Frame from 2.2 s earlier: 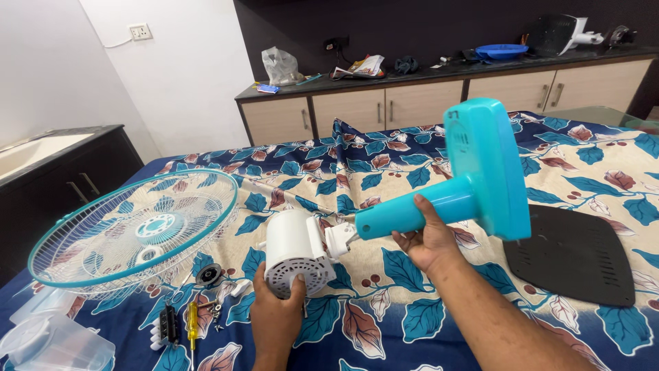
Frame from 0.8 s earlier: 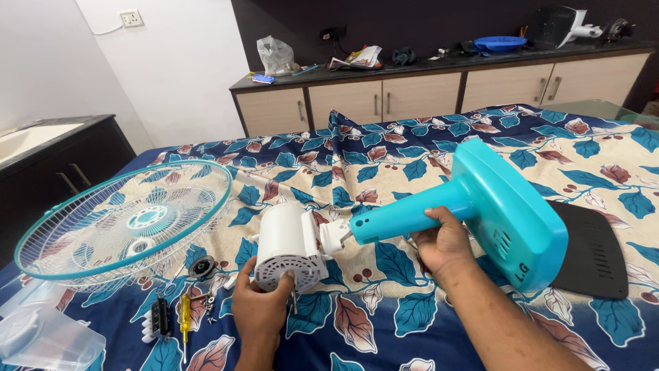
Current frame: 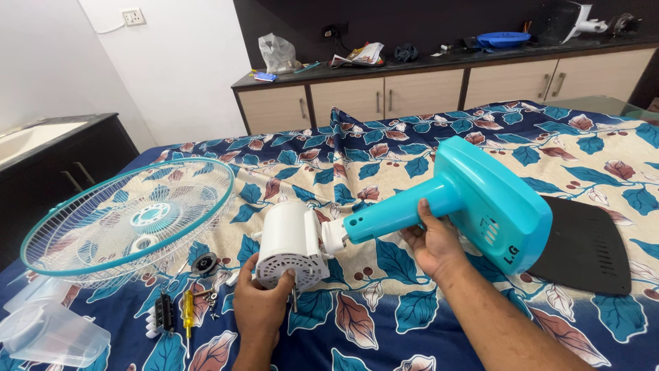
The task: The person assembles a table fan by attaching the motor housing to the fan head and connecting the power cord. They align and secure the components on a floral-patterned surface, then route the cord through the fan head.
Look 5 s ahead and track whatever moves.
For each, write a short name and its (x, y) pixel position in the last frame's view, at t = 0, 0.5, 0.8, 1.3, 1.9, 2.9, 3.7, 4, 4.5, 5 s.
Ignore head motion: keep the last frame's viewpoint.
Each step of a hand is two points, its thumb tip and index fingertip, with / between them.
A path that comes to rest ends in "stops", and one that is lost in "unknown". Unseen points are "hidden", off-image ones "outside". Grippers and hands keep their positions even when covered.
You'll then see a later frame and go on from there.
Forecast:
turquoise fan base with neck: (465, 200) (502, 198) (503, 201) (502, 196) (513, 203) (514, 214) stops
white motor cord: (348, 230) (348, 230) (348, 230) (369, 242) (389, 255) (383, 288) (383, 295) (390, 302) (391, 314) (381, 294)
left hand: (290, 273)/(261, 257) (289, 271)/(258, 260) (296, 266)/(253, 238) (385, 238)/(362, 208) (372, 277)/(375, 272) (367, 279)/(365, 276) (382, 298)/(382, 282) (370, 313)/(359, 321) (401, 323)/(384, 275) (364, 293)/(369, 285)
right hand: (422, 201)/(422, 197) (455, 191)/(452, 192) (458, 193)/(455, 195) (455, 194)/(450, 197) (464, 197)/(465, 197) (378, 286)/(371, 293) (399, 257)/(384, 270) (420, 246)/(402, 255) (392, 264)/(380, 271) (383, 276)/(384, 275)

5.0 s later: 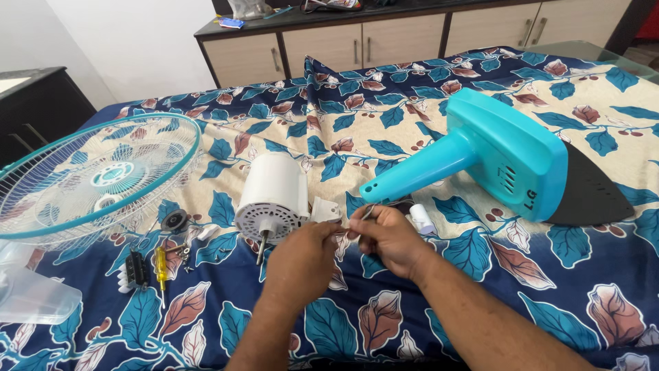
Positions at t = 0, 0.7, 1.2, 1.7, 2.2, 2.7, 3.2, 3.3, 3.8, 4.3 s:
white motor cord: (344, 231) (349, 224) (345, 230) (379, 274) (399, 249) (416, 236) (411, 279) (399, 271) (354, 252) (285, 271)
left hand: (333, 237)/(339, 229) (336, 225)/(331, 231) (349, 251)/(336, 222) (383, 297)/(379, 259) (345, 242)/(343, 221) (343, 243)/(341, 219) (397, 273)/(387, 224) (413, 290)/(404, 241) (339, 257)/(350, 242) (371, 255)/(370, 248)
right hand: (354, 221)/(355, 221) (362, 207)/(362, 200) (379, 201)/(377, 201) (390, 280)/(385, 258) (448, 253)/(453, 253) (490, 251)/(492, 248) (449, 268)/(449, 266) (422, 263)/(426, 263) (380, 254)/(372, 245) (379, 239)/(377, 241)

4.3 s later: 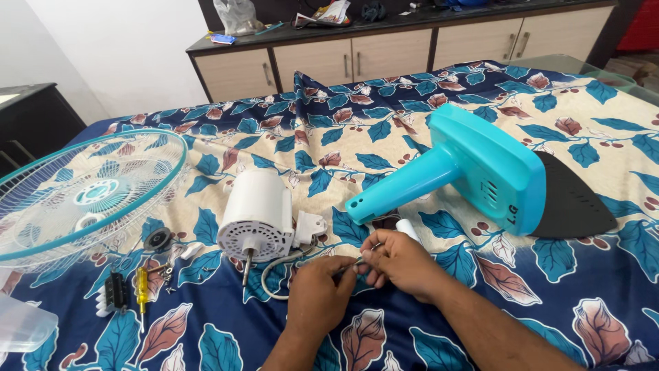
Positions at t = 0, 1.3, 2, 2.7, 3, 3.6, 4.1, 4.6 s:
white motor cord: (268, 288) (265, 288) (265, 287) (260, 278) (262, 282) (264, 280) (266, 281) (344, 250)
left hand: (354, 270)/(353, 262) (354, 267)/(350, 259) (327, 251)/(323, 243) (312, 240)/(309, 233) (330, 251)/(328, 242) (336, 256)/(334, 247) (344, 257)/(337, 245) (342, 257)/(338, 245)
right hand: (363, 253)/(362, 255) (358, 256)/(365, 253) (406, 176)/(413, 173) (433, 188)/(410, 171) (441, 186)/(406, 176) (423, 192)/(391, 191) stops

